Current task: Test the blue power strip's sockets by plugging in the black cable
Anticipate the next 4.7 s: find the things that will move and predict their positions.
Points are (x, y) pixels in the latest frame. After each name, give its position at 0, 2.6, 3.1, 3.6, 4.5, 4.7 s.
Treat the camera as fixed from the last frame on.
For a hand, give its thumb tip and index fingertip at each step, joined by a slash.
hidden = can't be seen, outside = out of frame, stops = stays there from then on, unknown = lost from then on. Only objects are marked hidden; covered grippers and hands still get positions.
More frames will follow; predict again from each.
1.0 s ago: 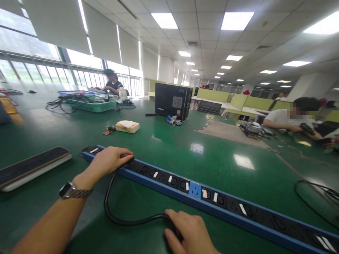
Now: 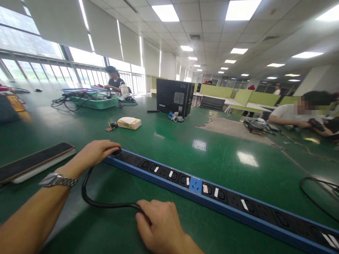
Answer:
black power cable with plug: (94, 204) (268, 210) outside outside outside outside
left hand: (119, 148)/(120, 147) (286, 232)/(259, 208) (209, 208)/(211, 179) (210, 202)/(211, 182) stops

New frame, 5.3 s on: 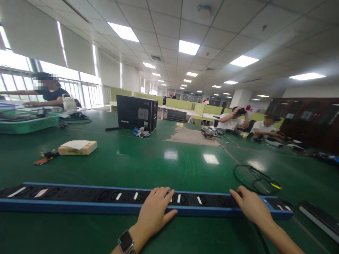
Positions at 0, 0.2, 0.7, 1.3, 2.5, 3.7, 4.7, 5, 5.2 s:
black power cable with plug: (262, 239) (299, 240) (297, 246) (297, 238) (301, 247) (313, 251) outside outside outside
right hand: (235, 189)/(240, 197) (252, 181)/(258, 187) (256, 194)/(261, 203) (255, 194)/(262, 203) (254, 196)/(261, 203) (264, 197)/(268, 204) (281, 174)/(288, 182) (260, 196)/(268, 207) (257, 193)/(266, 205)

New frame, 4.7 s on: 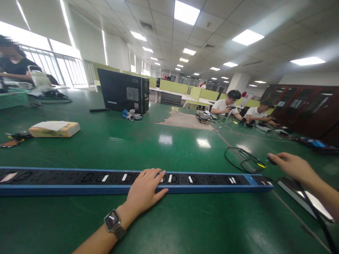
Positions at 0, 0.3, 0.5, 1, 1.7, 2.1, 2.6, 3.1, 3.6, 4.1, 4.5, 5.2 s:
black power cable with plug: (316, 214) (286, 221) (282, 219) (281, 221) (259, 217) (254, 217) (253, 215) (248, 210) (244, 214) (242, 211) (244, 210) (205, 209)
right hand: (268, 154)/(272, 161) (246, 173)/(251, 183) (244, 172)/(249, 181) (240, 173)/(245, 180) (223, 171)/(229, 180) (219, 171)/(226, 179) (220, 172)/(226, 179) (218, 170)/(225, 179) (218, 174)/(223, 179) (216, 173)/(221, 178) (219, 169)/(227, 175) (182, 171)/(187, 176)

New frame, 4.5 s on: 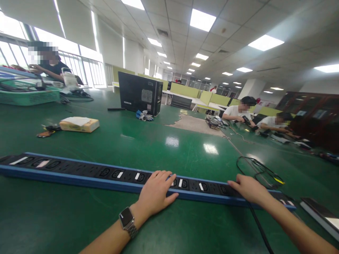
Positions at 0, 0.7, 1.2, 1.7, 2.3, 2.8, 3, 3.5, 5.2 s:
black power cable with plug: (260, 227) (216, 219) (206, 215) (205, 215) (220, 200) (198, 179) (182, 190) (184, 207) (171, 198)
left hand: (177, 193)/(177, 176) (178, 195)/(177, 176) (178, 194)/(176, 176) (177, 195)/(177, 176) (185, 194)/(185, 179) (217, 223)/(206, 209) (192, 213)/(192, 224) (180, 228)/(174, 236) (180, 229)/(183, 227)
right hand: (231, 178)/(240, 185) (193, 175)/(198, 181) (191, 177)/(196, 180) (190, 178)/(195, 180) (199, 141)/(203, 147) (201, 101)/(199, 108) (192, 132)/(193, 136) unknown

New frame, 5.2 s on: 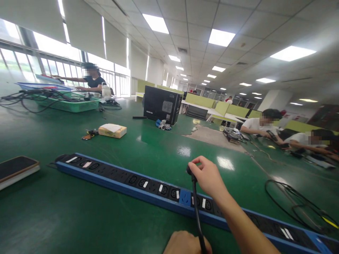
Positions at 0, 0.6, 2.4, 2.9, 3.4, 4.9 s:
black power cable with plug: (198, 219) (184, 191) (210, 244) outside outside (81, 236)
left hand: outside (195, 196)/(182, 170) (154, 183)/(153, 177) (154, 187)/(153, 183) (156, 186)/(155, 183) unknown
right hand: (191, 163)/(191, 168) (203, 162)/(202, 158) unknown

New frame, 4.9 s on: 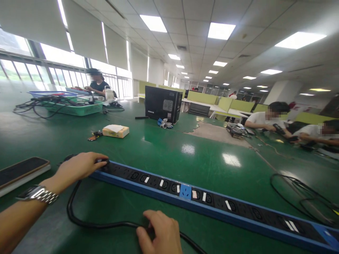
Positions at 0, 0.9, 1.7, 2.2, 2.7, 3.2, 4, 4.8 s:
black power cable with plug: (87, 225) (110, 199) (172, 246) (194, 235) (179, 243) (176, 249) (235, 210) (240, 250)
right hand: (140, 233)/(141, 222) (157, 210)/(165, 187) (212, 229)/(215, 238) unknown

